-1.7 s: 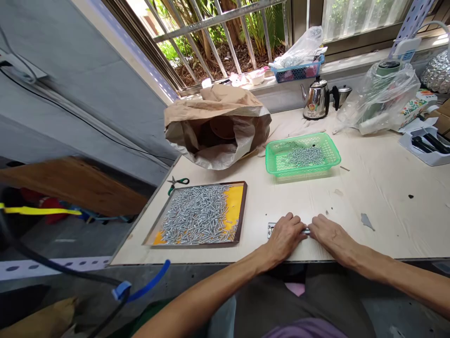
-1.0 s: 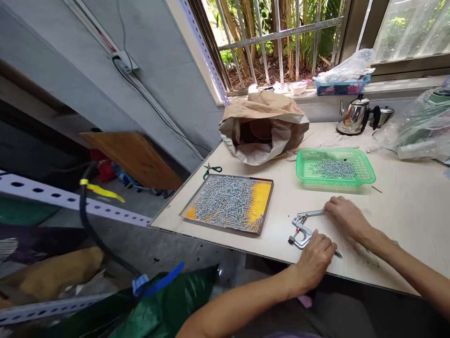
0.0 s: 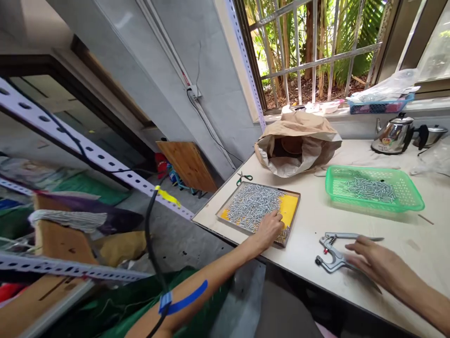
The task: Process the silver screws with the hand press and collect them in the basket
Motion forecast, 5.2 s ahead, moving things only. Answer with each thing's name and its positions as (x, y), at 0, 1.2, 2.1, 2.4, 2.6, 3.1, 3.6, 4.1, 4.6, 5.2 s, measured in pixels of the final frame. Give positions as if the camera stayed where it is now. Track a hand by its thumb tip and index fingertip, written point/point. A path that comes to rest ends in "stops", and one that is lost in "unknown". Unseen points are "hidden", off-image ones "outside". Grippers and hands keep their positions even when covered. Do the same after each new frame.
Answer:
silver hand press pliers: (335, 253) (330, 261) (329, 263) (331, 263) (347, 265) (344, 264) (329, 249) (336, 249) (333, 252) (338, 249)
left hand: (281, 226)/(279, 232) (323, 272)/(318, 275) (326, 275)/(316, 278) (324, 267)/(321, 264) (348, 282)/(355, 256) (357, 269)/(349, 265) (362, 283)/(365, 285) (324, 267)/(329, 269) (285, 227)/(286, 235) (302, 233)/(303, 236)
right hand: (350, 252)/(346, 252) (359, 278)/(349, 281) (356, 284)/(342, 241) (358, 282)/(342, 245) (360, 280)/(344, 243) (366, 266)/(361, 272) (363, 256)/(356, 254) (321, 248)/(324, 256) (372, 198)/(362, 193) (358, 263)/(354, 270)

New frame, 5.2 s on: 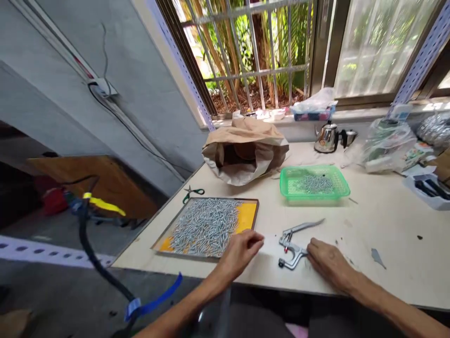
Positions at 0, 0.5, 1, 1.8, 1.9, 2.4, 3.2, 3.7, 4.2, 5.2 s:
silver hand press pliers: (295, 246) (293, 253) (292, 261) (299, 262) (304, 263) (296, 257) (291, 257) (285, 257) (288, 256) (290, 261)
silver screw: (264, 239) (284, 257) (284, 268) hidden hidden hidden hidden hidden hidden hidden
left hand: (259, 242)/(262, 244) (283, 257)/(281, 266) (283, 273)/(279, 276) (300, 271)/(301, 251) (306, 270)/(309, 244) (313, 260)/(309, 259) (320, 273)/(326, 270) (241, 240)/(244, 243) (235, 233)/(237, 240) (278, 273)/(272, 278)
right hand: (312, 254)/(309, 261) (317, 255)/(313, 267) (308, 265)/(306, 262) (311, 268)/(297, 234) (315, 273)/(301, 236) (318, 259)/(316, 258) (301, 237)/(297, 240) (273, 253)/(271, 259) (304, 258)/(303, 258) (318, 268)/(312, 278)

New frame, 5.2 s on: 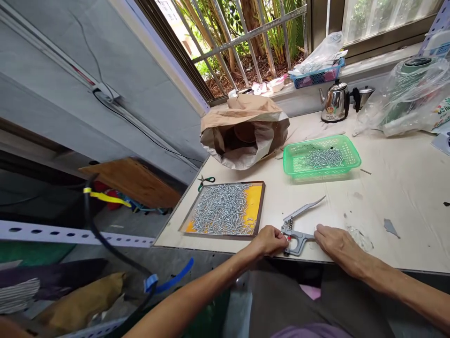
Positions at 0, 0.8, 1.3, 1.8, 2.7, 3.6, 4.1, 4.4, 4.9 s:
silver hand press pliers: (297, 234) (297, 235) (307, 232) (303, 224) (295, 234) (293, 230) (293, 230) (293, 230) (297, 229)
silver screw: hidden hidden hidden hidden hidden hidden (237, 212) (235, 211) (282, 232)
left hand: (288, 244)/(282, 248) (288, 247)/(281, 249) (308, 243)/(308, 224) (321, 229)/(317, 229) (329, 254)/(338, 250) (248, 212)/(251, 213) (244, 212)/(243, 215) (232, 209)/(236, 213) (281, 231)/(283, 235)
right hand: (326, 238)/(321, 247) (320, 243)/(310, 209) (321, 242)/(317, 220) (325, 227)/(326, 229) (298, 222)/(297, 226) (286, 183)/(284, 186) (238, 208)/(238, 213) (236, 203)/(235, 209) (318, 237)/(319, 240)

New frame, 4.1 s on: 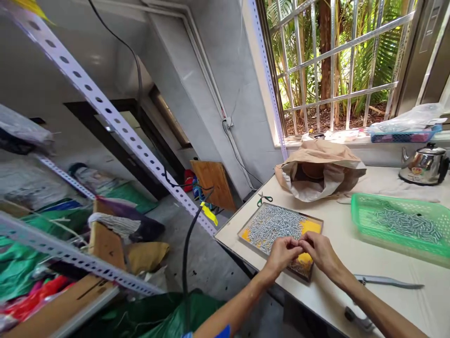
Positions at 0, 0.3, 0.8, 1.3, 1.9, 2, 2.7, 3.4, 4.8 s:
silver hand press pliers: (366, 299) (366, 299) (368, 301) (372, 306) (368, 312) (368, 312) (379, 313) (383, 308) (376, 304)
silver screw: (299, 244) (297, 241) (345, 294) (351, 308) (353, 319) (353, 320) hidden hidden hidden
left hand: (307, 247)/(301, 249) (298, 239)/(295, 243) (345, 292)/(344, 298) (350, 308)/(346, 315) (363, 331)/(344, 326) (364, 331)/(344, 326) (376, 328)/(372, 305) (408, 329)/(398, 323) (307, 247)/(308, 254)
right hand: (301, 239)/(300, 245) (298, 234)/(295, 239) (401, 333)/outside outside outside/(385, 285) outside/(382, 281) outside/(400, 312) (426, 328)/outside (406, 236)/(395, 231)

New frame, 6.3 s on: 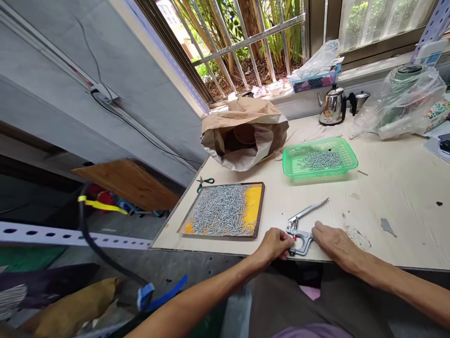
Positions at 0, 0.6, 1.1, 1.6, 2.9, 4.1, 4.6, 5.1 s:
silver hand press pliers: (300, 234) (301, 235) (301, 233) (309, 234) (299, 221) (300, 219) (299, 225) (300, 232)
silver screw: hidden hidden hidden hidden hidden hidden (291, 230) (294, 240)
left hand: (295, 242)/(293, 247) (295, 243)/(294, 246) (292, 242)/(293, 247) (318, 242)/(317, 213) (326, 240)/(333, 238) (250, 221)/(251, 227) (291, 228)/(292, 232) (299, 242)/(292, 246)
right hand: (323, 239)/(318, 245) (322, 237)/(316, 243) (321, 242)/(312, 209) (331, 246)/(318, 214) (293, 212)/(288, 217) (314, 221)/(317, 229) (323, 228)/(316, 237) (317, 231)/(318, 237)

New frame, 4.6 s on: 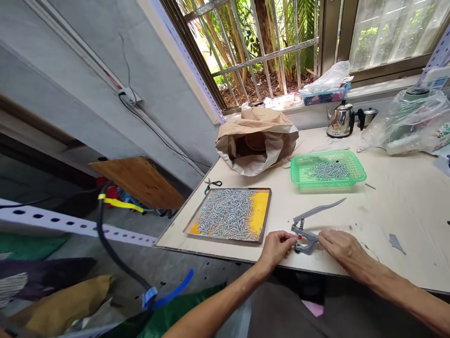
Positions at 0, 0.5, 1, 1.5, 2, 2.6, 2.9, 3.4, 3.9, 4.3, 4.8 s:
silver hand press pliers: (307, 234) (306, 241) (307, 244) (316, 246) (313, 238) (305, 238) stops
silver screw: (297, 238) (299, 250) (299, 253) hidden hidden hidden hidden hidden hidden hidden hidden
silver screw: hidden hidden hidden hidden hidden hidden hidden hidden hidden (275, 225) (298, 244)
left hand: (297, 237)/(297, 241) (304, 252)/(297, 256) (303, 254)/(296, 258) (318, 252)/(319, 228) (329, 247)/(327, 239) (332, 250)/(336, 251) (342, 266)/(349, 261) (257, 227)/(256, 231) (254, 223)/(257, 224) (273, 226)/(276, 224) (298, 242)/(296, 249)
right hand: (331, 239)/(322, 248) (323, 242)/(324, 248) (326, 254)/(313, 218) (328, 252)/(310, 218) (337, 243)/(333, 239) (334, 214)/(333, 217) (309, 234)/(311, 239) (294, 200)/(290, 204) (316, 218)/(312, 222) (327, 246)/(327, 251) (330, 245)/(327, 253)

